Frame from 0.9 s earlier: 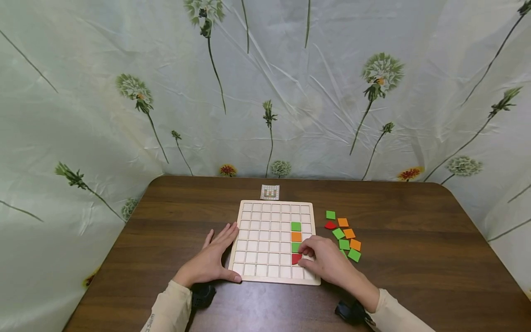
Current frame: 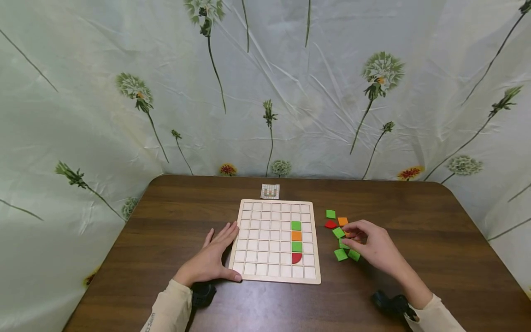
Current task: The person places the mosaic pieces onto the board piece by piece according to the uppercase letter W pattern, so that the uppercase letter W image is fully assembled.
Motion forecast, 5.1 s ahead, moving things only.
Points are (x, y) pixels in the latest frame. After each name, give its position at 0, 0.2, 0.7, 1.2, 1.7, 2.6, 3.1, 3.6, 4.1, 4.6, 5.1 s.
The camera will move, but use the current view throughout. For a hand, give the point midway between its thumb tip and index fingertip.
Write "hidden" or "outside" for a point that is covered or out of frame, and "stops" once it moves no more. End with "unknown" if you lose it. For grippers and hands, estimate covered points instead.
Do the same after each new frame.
green square mosaic tile: (353, 255) (353, 255) (353, 255) (353, 255) (356, 255) (346, 246) (329, 246) (314, 249) (301, 252) (294, 255) (290, 257)
right hand: (341, 239) (349, 236) (354, 248) (355, 261) (356, 260) (346, 250) (328, 251) (312, 253) (300, 258) (293, 258) (289, 260)

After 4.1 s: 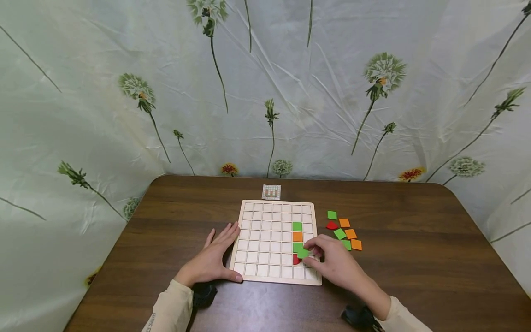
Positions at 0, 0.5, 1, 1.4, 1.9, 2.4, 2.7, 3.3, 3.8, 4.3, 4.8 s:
green square mosaic tile: (303, 253) (295, 255) (291, 257) (289, 258) stops
right hand: (302, 258) (294, 259) (290, 261) (288, 261) (286, 262) (288, 262) (298, 256) (335, 245) (349, 244) (355, 247) (356, 249)

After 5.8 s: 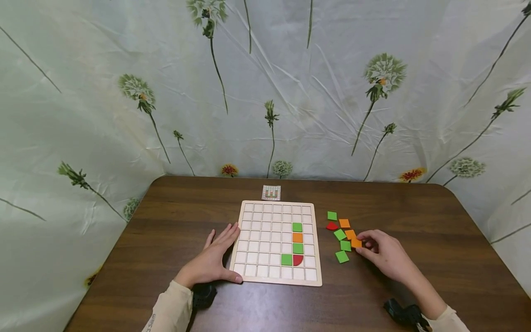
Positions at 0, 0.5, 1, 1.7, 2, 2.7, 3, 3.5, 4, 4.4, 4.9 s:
orange square mosaic tile: (356, 243) (346, 241) (330, 243) (308, 248) (296, 250) (277, 258) stops
right hand: (355, 247) (346, 244) (330, 246) (306, 254) (295, 255) (276, 261) (274, 262) (273, 263) (286, 257) (310, 249) (332, 244)

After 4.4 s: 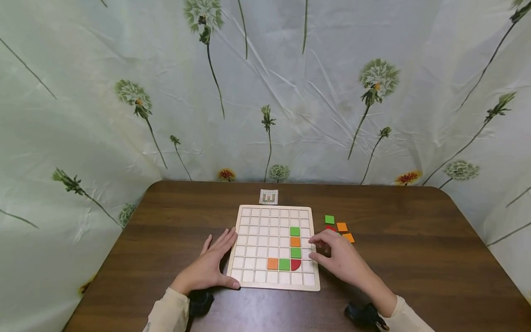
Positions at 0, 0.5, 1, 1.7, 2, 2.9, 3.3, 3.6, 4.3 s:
green square mosaic tile: (342, 249) (342, 249) (342, 249) (342, 249) (343, 249) (343, 243) (333, 241) (322, 239) (305, 244)
right hand: (308, 253) (330, 247) (344, 241) (344, 247) (344, 251) (344, 247) (333, 245) (322, 244) (303, 249)

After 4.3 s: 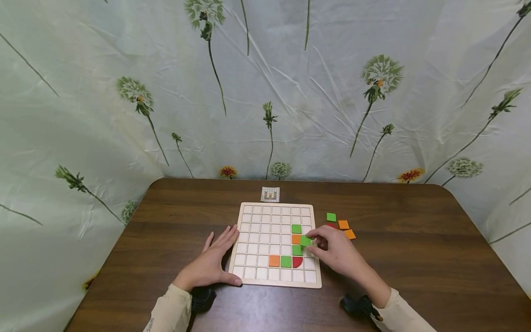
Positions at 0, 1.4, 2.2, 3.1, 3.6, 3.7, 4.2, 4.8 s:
green square mosaic tile: (306, 242) (277, 249) stops
right hand: (305, 246) (275, 251) (272, 251) (308, 233) (333, 228) (337, 228) (349, 231) (348, 236)

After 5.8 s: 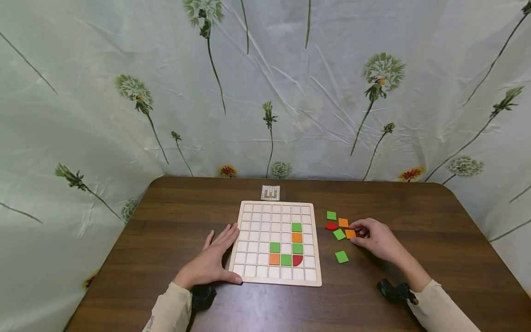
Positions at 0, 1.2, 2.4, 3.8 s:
orange square mosaic tile: (350, 234) (339, 228) (303, 229) (278, 238)
right hand: (349, 237) (339, 232) (300, 234) (274, 241)

